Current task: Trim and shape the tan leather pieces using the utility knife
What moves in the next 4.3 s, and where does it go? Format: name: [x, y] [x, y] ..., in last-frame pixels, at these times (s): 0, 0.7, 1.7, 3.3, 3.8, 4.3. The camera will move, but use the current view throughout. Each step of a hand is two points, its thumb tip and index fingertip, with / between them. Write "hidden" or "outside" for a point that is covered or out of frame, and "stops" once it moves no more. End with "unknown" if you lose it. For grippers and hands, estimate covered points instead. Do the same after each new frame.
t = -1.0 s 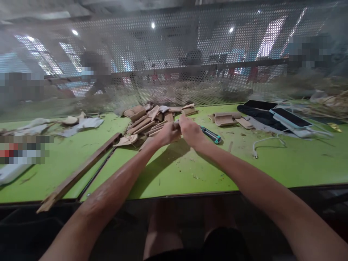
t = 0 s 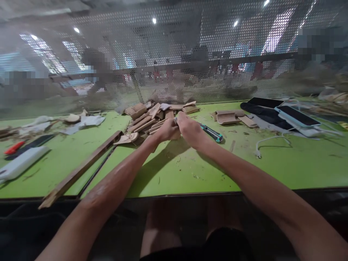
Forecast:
small gray-white sandpaper scrap: [176, 120] hidden hidden [181, 122] [188, 123] [188, 127]
right hand: [182, 120]/[177, 120] [186, 122]/[180, 121] [186, 123]/[184, 124] [185, 123]/[183, 122] [190, 122]/[187, 122] [185, 118]/[184, 124]

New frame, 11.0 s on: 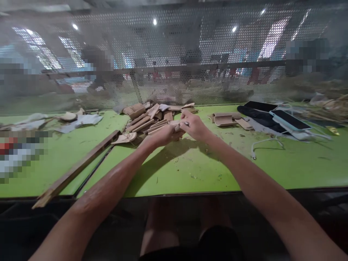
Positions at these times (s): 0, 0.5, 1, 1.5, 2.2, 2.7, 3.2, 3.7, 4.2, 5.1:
small gray-white sandpaper scrap: [183, 125] [196, 121] [193, 126] [192, 123] [185, 124] [184, 125] [179, 126] [190, 123] [191, 123] [182, 126]
right hand: [183, 124]/[185, 124] [190, 122]/[193, 123] [189, 119]/[188, 120] [186, 123]/[190, 123] [181, 125]/[178, 126] [180, 124]/[177, 127] [178, 125]/[176, 127] [184, 119]/[188, 123] [187, 117]/[190, 119] [181, 123]/[180, 126]

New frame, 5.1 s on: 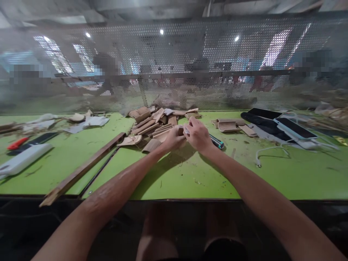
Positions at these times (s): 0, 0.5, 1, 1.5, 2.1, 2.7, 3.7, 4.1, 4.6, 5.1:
small gray-white sandpaper scrap: [186, 130] [189, 128] [184, 131] [187, 130] [190, 129] [191, 130] [193, 125] [199, 126] [197, 129] [195, 129]
right hand: [185, 128]/[185, 130] [185, 128]/[184, 132] [184, 128]/[183, 133] [185, 127]/[186, 133] [185, 127]/[185, 133] [186, 127]/[188, 132] [189, 122]/[186, 124] [195, 124]/[193, 127] [193, 126]/[191, 129] [191, 126]/[190, 129]

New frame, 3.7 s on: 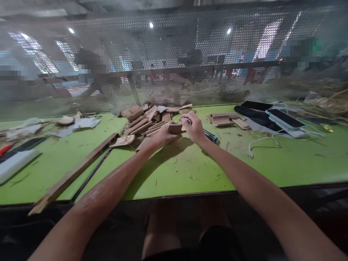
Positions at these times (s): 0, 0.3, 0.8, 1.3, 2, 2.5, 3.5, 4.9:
left hand: [183, 136]/[181, 129] [182, 137]/[182, 131] [180, 128]/[177, 124] [177, 127]/[171, 128] [173, 132]/[171, 131] [179, 133]/[175, 133] [177, 132]/[178, 130] [176, 133]/[176, 131]
right hand: [182, 119]/[180, 121] [189, 120]/[187, 123] [187, 122]/[185, 125] [185, 122]/[184, 125] [183, 122]/[182, 125] [179, 125]/[179, 129] [184, 123]/[182, 125] [186, 123]/[187, 126]

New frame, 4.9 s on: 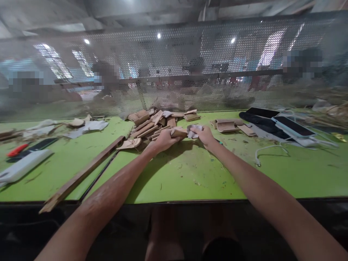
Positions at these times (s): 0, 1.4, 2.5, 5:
right hand: [191, 129]/[192, 131] [189, 130]/[186, 131] [189, 133]/[189, 137] [186, 134]/[190, 139]

